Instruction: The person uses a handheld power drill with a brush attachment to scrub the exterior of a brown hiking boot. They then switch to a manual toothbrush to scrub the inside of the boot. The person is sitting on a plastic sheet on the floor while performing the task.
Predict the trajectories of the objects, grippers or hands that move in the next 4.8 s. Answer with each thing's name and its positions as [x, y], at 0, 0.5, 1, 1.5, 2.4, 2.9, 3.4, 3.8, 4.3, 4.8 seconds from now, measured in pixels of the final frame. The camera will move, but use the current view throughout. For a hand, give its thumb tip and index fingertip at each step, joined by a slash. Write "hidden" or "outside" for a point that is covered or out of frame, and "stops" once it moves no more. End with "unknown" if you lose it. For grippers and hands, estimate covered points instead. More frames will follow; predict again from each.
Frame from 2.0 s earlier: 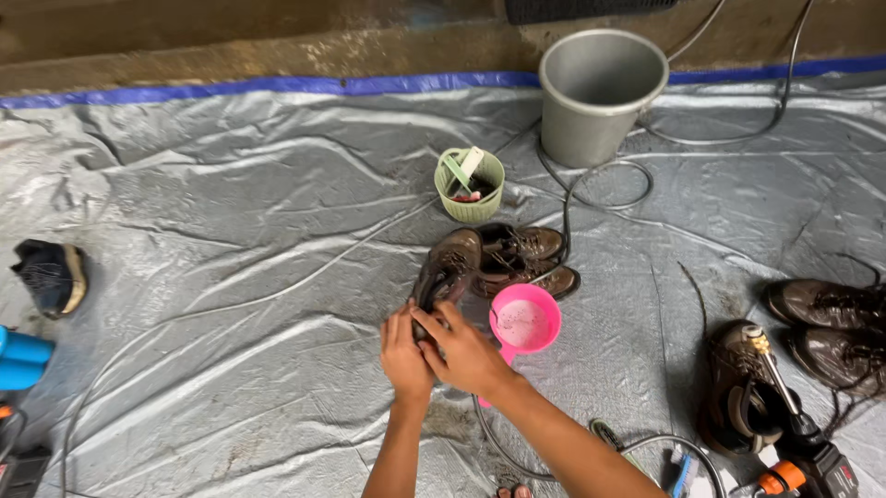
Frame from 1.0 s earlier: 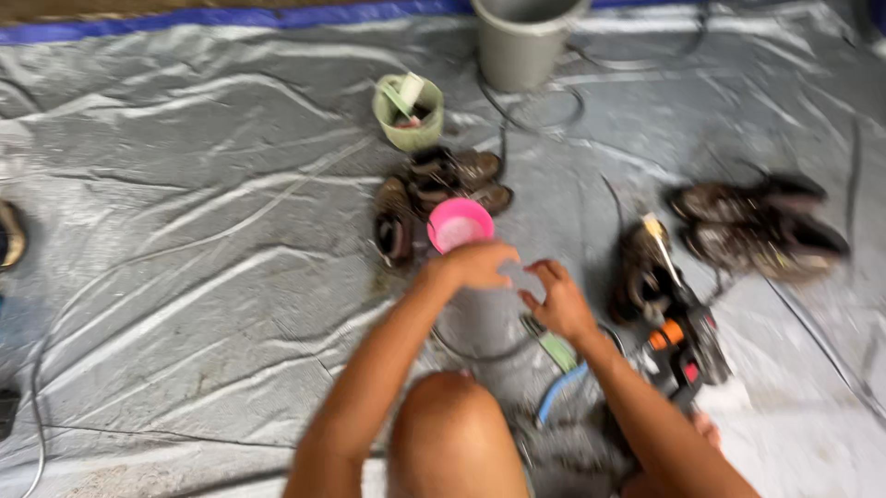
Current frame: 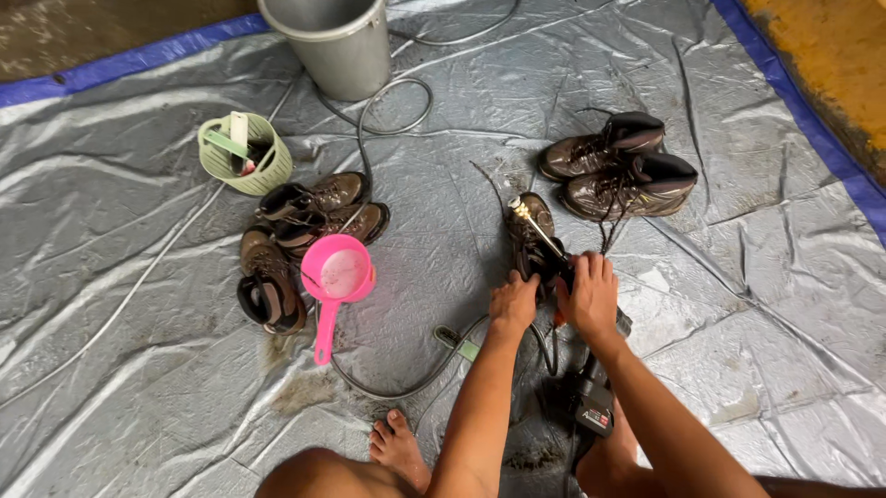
brown hiking boot: [533, 242] [516, 232] [444, 266] [435, 265] [446, 257] [445, 261] [441, 263] [437, 267] stops
black cordless pressure washer gun: [592, 297] [593, 302] [579, 301] [576, 299] [558, 261] [549, 266] [531, 309] [536, 335] [552, 331] [546, 325]
left hand: [529, 298]/[538, 279] [509, 286]/[511, 276] [461, 325]/[453, 305] [460, 301]/[445, 293] [452, 281]/[454, 270] [435, 244]/[435, 235] [440, 256]/[437, 252] [433, 265]/[430, 262] [421, 277]/[446, 260] [430, 286]/[442, 261]
right hand: [557, 283]/[572, 265] [552, 265]/[557, 241] [539, 276]/[535, 256] [572, 350]/[598, 335] [547, 317]/[560, 309] [593, 322]/[597, 298] [596, 343]/[587, 324] [610, 361]/[570, 321] [638, 363]/[589, 314] [630, 353]/[580, 305]

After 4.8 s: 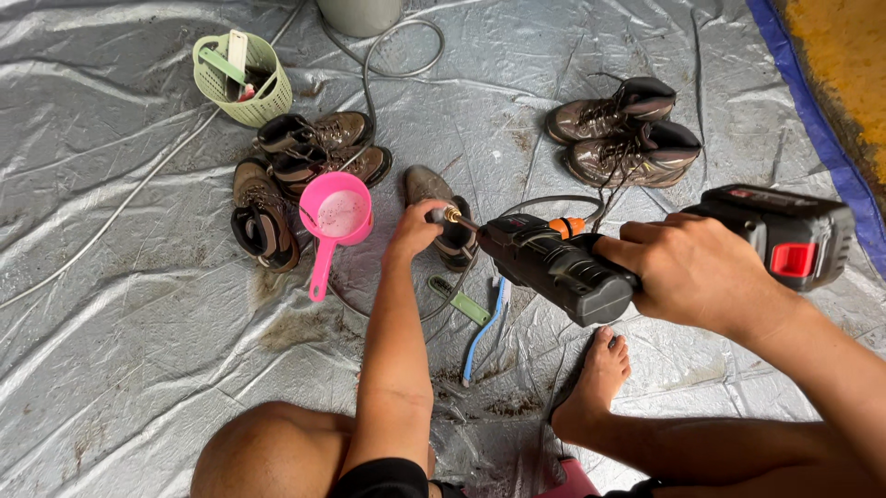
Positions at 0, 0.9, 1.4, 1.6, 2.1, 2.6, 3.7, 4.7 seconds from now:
brown hiking boot: [442, 214] [445, 211] [448, 209] [437, 187] [438, 189] [457, 191] [442, 209] [442, 198]
black cordless pressure washer gun: [556, 267] [571, 266] [577, 255] [602, 252] [610, 240] [594, 241] [572, 253] [500, 273]
left hand: [436, 230]/[450, 207] [432, 235]/[461, 206] [460, 253]/[467, 202] [464, 238]/[470, 214] [457, 232]/[469, 214] [460, 202]/[471, 215] [428, 225]/[456, 204] [448, 235]/[452, 199]
right hand: [643, 290]/[598, 244] [661, 287]/[614, 245] [658, 284]/[634, 247] [686, 278]/[656, 241] [688, 266]/[662, 249] [674, 266]/[658, 260] [656, 268]/[624, 248] [531, 323]/[527, 295]

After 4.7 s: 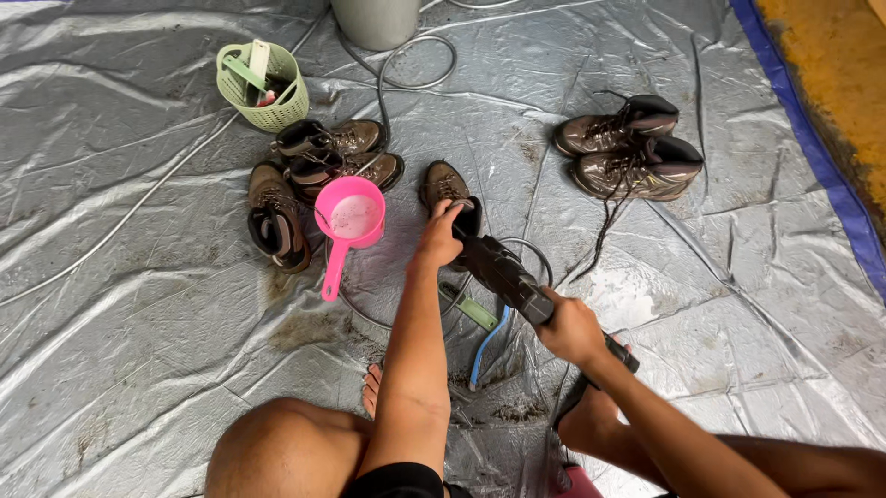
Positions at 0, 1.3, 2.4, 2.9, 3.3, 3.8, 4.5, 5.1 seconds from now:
brown hiking boot: [451, 205] [459, 214] [462, 215] [460, 213] [458, 209] [461, 205] [481, 203] [471, 219]
black cordless pressure washer gun: [507, 278] [500, 288] [510, 295] [505, 250] [519, 231] [563, 226] [599, 257] [547, 282]
left hand: [456, 241]/[461, 206] [459, 248]/[470, 216] [466, 228]/[472, 211] [462, 236]/[467, 214] [473, 256]/[469, 209] [480, 255]/[479, 212] [494, 263]/[509, 226] [471, 188]/[443, 181]
right hand: [537, 328]/[533, 301] [537, 334]/[534, 309] [549, 332]/[543, 314] [558, 279]/[545, 260] [569, 253]/[568, 245] [600, 257]/[620, 252] [639, 294]/[666, 286] [614, 315]/[582, 280]

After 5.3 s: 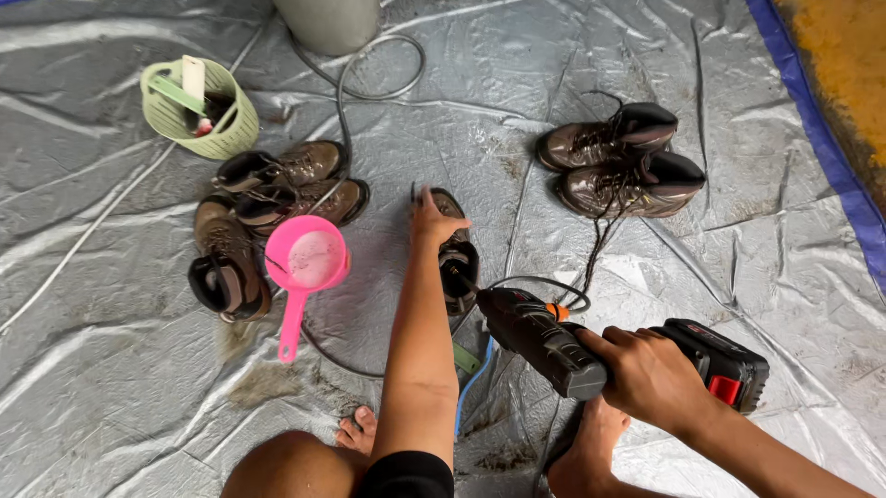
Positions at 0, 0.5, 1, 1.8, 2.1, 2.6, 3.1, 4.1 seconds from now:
brown hiking boot: [451, 249] [449, 242] [422, 230] [395, 209] [373, 210] [383, 217] [388, 223] [410, 291]
black cordless pressure washer gun: [541, 340] [543, 346] [536, 342] [540, 343] [502, 361] [523, 376] [537, 422] [533, 428]
left hand: [470, 216]/[423, 186] [458, 222]/[425, 166] [436, 215]/[401, 195] [408, 184]/[361, 174] [379, 182]/[326, 158] [395, 196]/[352, 172] [392, 197]/[352, 163] [397, 261]/[347, 225]
right hand: [623, 374]/[576, 333] [626, 386]/[580, 339] [569, 404]/[575, 378] [537, 400]/[546, 391] [570, 377]/[551, 360] [600, 388]/[577, 370] [618, 435]/[593, 412] [585, 416]/[581, 409]

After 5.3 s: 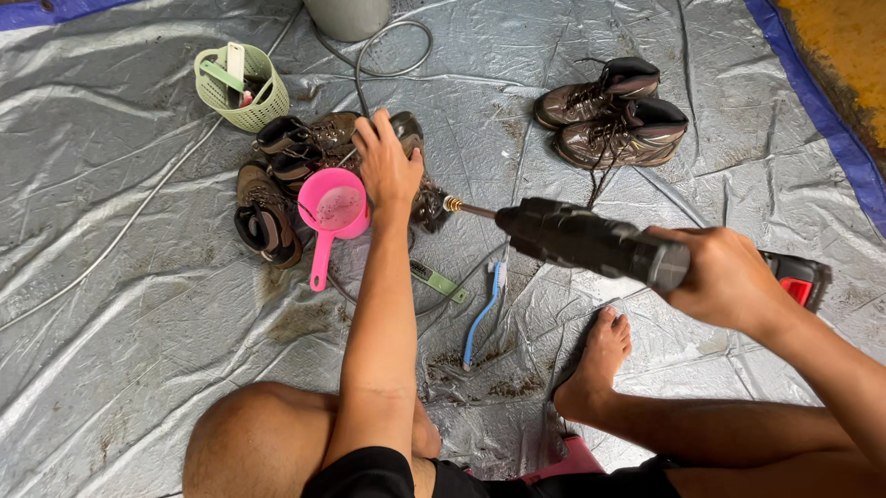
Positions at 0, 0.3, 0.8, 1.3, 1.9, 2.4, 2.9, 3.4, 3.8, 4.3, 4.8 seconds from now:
brown hiking boot: [415, 173] [434, 220] [434, 210] [445, 212] [444, 214] [438, 199] [430, 201] [429, 196] stops
black cordless pressure washer gun: [591, 242] [568, 299] [602, 262] [588, 212] [572, 216] [529, 149] [534, 139] [540, 126] [549, 171] [550, 224] [550, 239]
left hand: [418, 150]/[387, 118] [424, 190]/[403, 152] [434, 183]/[423, 151] [416, 149]/[429, 154] [389, 162]/[424, 170] [481, 220]/[458, 213] [418, 228]/[411, 214] [414, 207]/[403, 205] [423, 204]/[413, 202] [411, 210]/[411, 200] [415, 206]/[408, 201]
right hand: [672, 277]/[649, 263] [629, 314]/[617, 286] [668, 298]/[654, 261] [669, 246]/[646, 227] [666, 251]/[639, 226] [548, 193]/[562, 187] [551, 192]/[556, 182] [554, 173]/[564, 163] [597, 205]/[596, 183] [607, 241]/[585, 204] [610, 254]/[585, 218]

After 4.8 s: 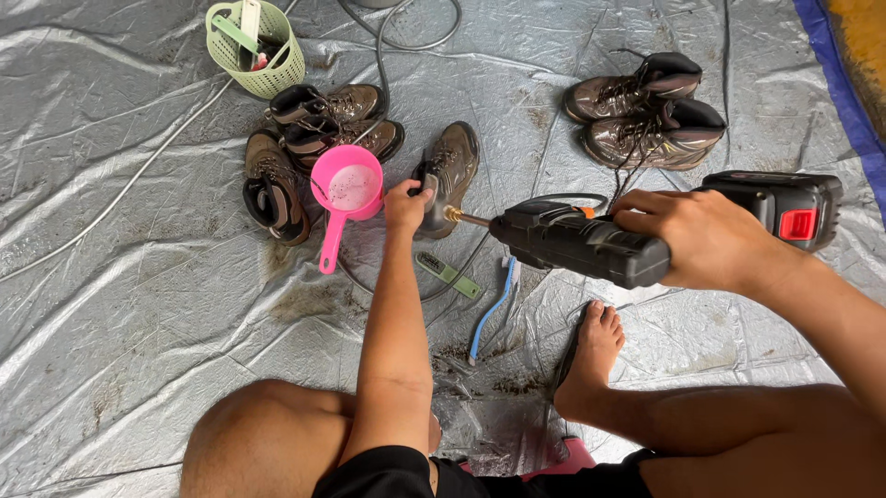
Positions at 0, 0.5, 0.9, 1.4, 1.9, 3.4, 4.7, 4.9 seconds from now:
brown hiking boot: [447, 177] [448, 177] [448, 169] [447, 177] [451, 176] [453, 182] [461, 191] [475, 195]
black cordless pressure washer gun: [579, 242] [574, 248] [574, 250] [577, 240] [585, 225] [605, 208] [589, 235] [582, 238]
left hand: [430, 190]/[422, 184] [431, 190]/[423, 184] [431, 189]/[423, 182] [430, 190]/[422, 183] [434, 190]/[425, 183] [459, 202]/[427, 161] [445, 185]/[456, 172] [471, 193]/[495, 154]
right hand: [641, 264]/[618, 224] [631, 263]/[613, 234] [628, 271]/[610, 233] [636, 261]/[618, 235] [638, 247]/[624, 214] [669, 233]/[648, 204] [673, 247]/[628, 223] [660, 242]/[622, 226]

